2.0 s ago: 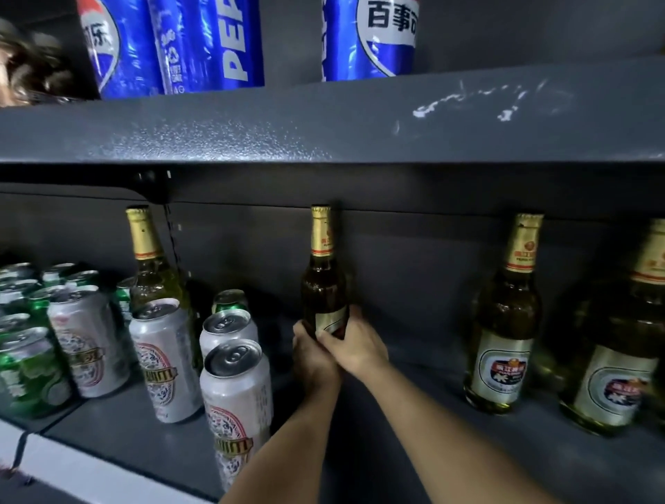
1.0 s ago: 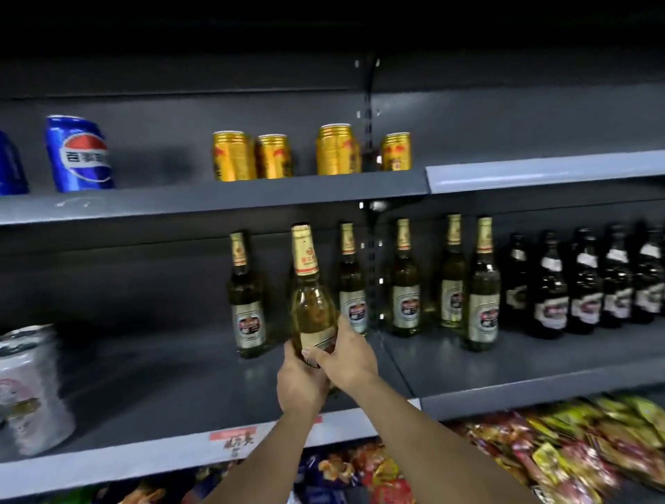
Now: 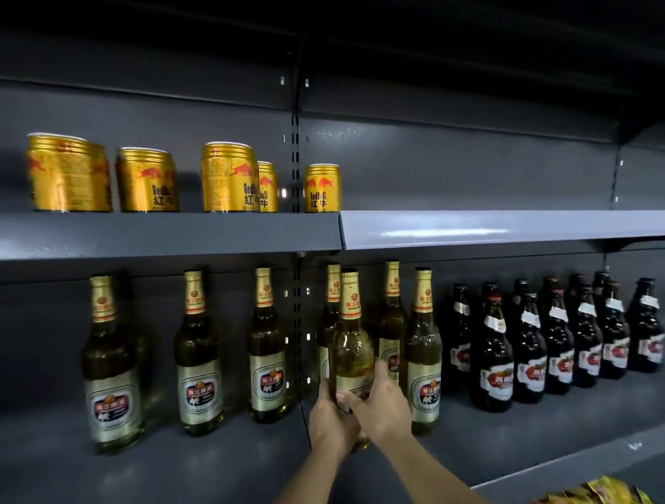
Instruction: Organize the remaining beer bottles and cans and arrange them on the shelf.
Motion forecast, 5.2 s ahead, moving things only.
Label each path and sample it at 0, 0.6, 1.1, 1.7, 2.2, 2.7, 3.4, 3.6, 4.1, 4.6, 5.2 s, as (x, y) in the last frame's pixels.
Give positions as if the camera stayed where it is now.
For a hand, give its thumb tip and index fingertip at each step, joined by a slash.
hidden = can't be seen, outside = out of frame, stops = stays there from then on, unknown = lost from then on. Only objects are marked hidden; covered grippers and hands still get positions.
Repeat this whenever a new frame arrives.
left hand: (362, 397)/(341, 374) (369, 424)/(341, 389) (354, 427)/(340, 399) (253, 485)/(215, 458) outside unknown
right hand: (337, 390)/(366, 361) (347, 422)/(365, 380) (351, 418)/(365, 397) (327, 455)/(334, 444) outside unknown

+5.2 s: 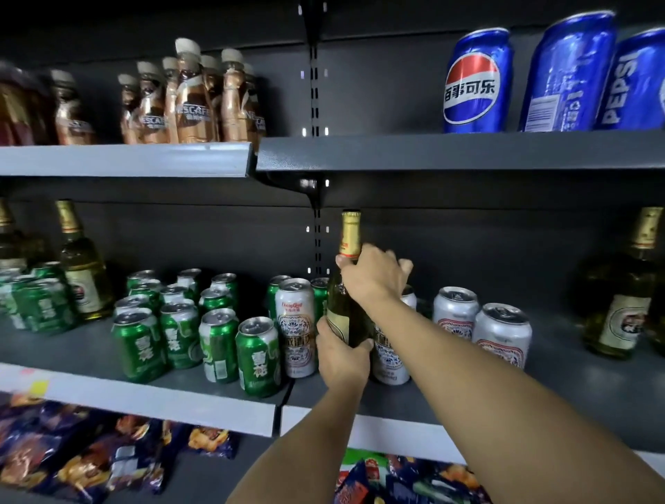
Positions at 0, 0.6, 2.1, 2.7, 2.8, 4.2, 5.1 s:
gold-necked glass beer bottle: (348, 289) (381, 326) outside outside outside outside hidden
left hand: (370, 340)/(329, 317) (413, 418)/(355, 379) outside outside outside outside outside
right hand: (341, 250)/(356, 257) (342, 365)/(404, 314) outside outside outside outside outside

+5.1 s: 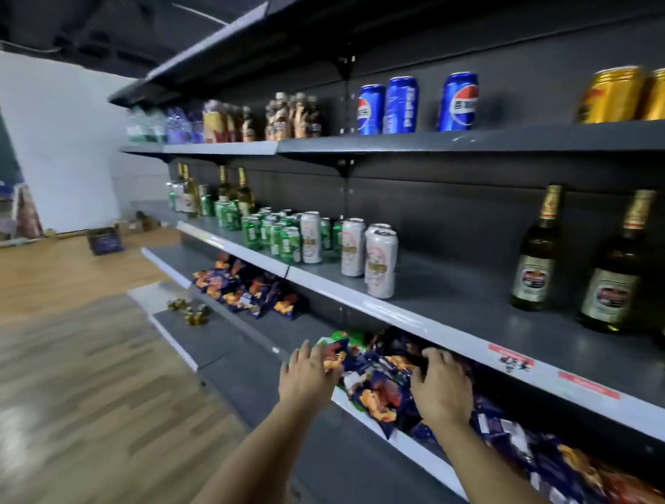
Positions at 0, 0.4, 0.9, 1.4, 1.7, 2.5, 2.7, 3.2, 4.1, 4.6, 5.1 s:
gold-necked glass beer bottle: (244, 194) (244, 194) (244, 194) (244, 194) (244, 194) (244, 194) (244, 194) (245, 197) (234, 194) (208, 212) (213, 292)
left hand: (336, 363)/(318, 342) (217, 384)/(200, 367) (186, 328)/(173, 320) (163, 292)/(155, 286) (159, 270)/(155, 264) (217, 220)/(217, 214) (227, 207)/(227, 199) (240, 202)/(241, 199) (229, 209)/(235, 200) (200, 230)/(206, 223) (194, 315)/(218, 304)
right hand: (411, 366)/(417, 351) (270, 377)/(277, 362) (216, 327)/(226, 310) (190, 291)/(202, 278) (179, 269)/(192, 259) (230, 214)/(242, 208) (233, 203)/(246, 198) (236, 192)/(248, 198) (222, 187)/(235, 187) (197, 201)/(209, 200) (205, 273)/(214, 281)

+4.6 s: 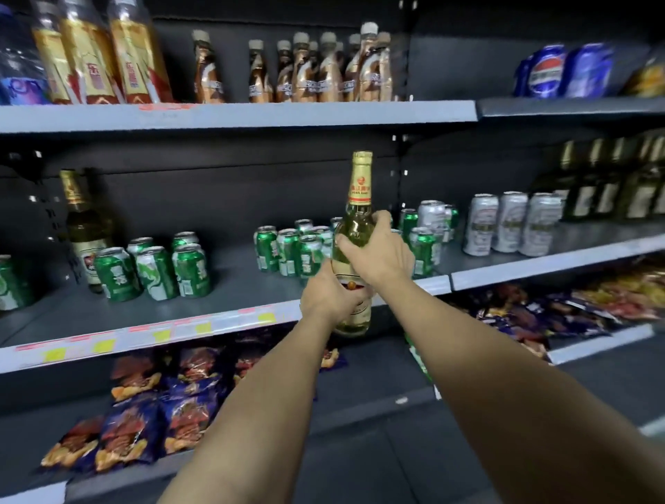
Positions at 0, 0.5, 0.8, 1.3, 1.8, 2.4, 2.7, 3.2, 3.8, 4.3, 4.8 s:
gold-necked glass beer bottle: (355, 246) (572, 334) outside outside outside outside outside (641, 180) (629, 181) (632, 181) (654, 177)
left hand: (372, 286)/(341, 273) (589, 383)/(542, 355) outside/(659, 371) outside outside outside outside (635, 202)/(606, 198) (621, 214)/(598, 206) (619, 215)/(593, 206) (631, 230)/(607, 232)
right hand: (336, 232)/(367, 220) (554, 318)/(580, 315) outside outside outside outside outside (632, 177)/(629, 172) (617, 179)/(615, 173) (621, 180)/(622, 169) (648, 215)/(636, 201)

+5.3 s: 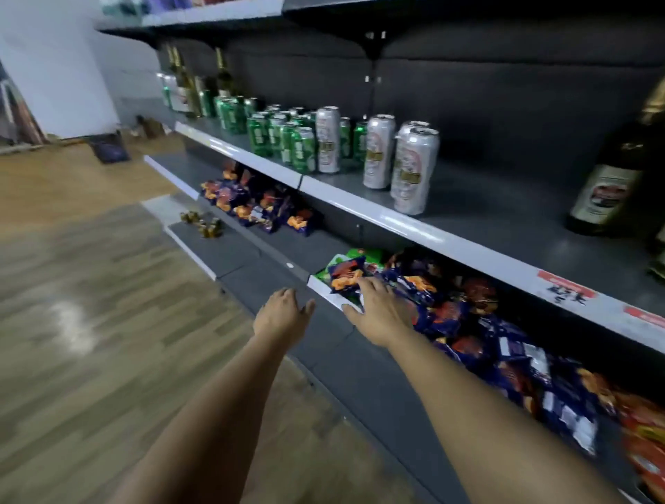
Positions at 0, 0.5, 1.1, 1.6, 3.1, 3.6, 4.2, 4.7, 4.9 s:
left hand: (312, 299)/(295, 295) (144, 313)/(129, 315) (137, 234)/(127, 238) (125, 202)/(118, 207) (183, 106)/(175, 95) (194, 99)/(189, 94) stops
right hand: (343, 302)/(357, 275) (194, 303)/(212, 281) (171, 232)/(185, 220) (153, 198)/(167, 188) (195, 96)/(207, 92) (213, 103)/(224, 97) (221, 94)/(231, 94) (220, 94)/(233, 96) (212, 94)/(224, 96)

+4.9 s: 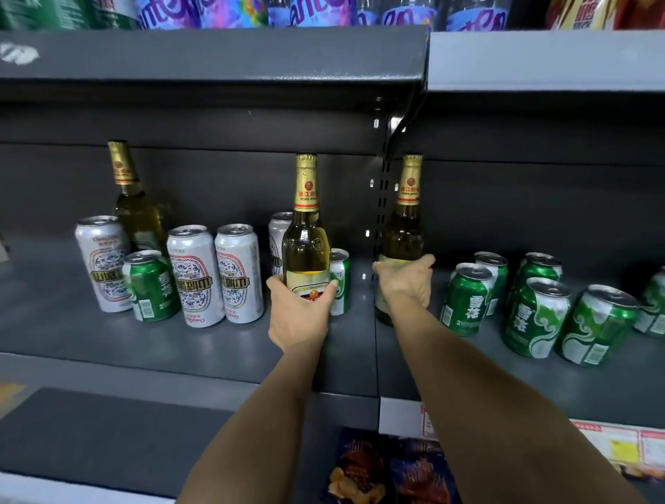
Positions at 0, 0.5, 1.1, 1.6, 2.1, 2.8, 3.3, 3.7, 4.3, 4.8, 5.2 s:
gold-necked glass beer bottle: (306, 249) (334, 256) outside hidden hidden hidden hidden hidden hidden outside outside
gold-necked glass beer bottle: (401, 241) (450, 260) outside hidden hidden hidden hidden hidden hidden outside outside
left hand: (335, 281)/(291, 284) (361, 293)/(313, 286) outside unknown
right hand: (375, 261)/(419, 260) (412, 283)/(464, 283) outside unknown

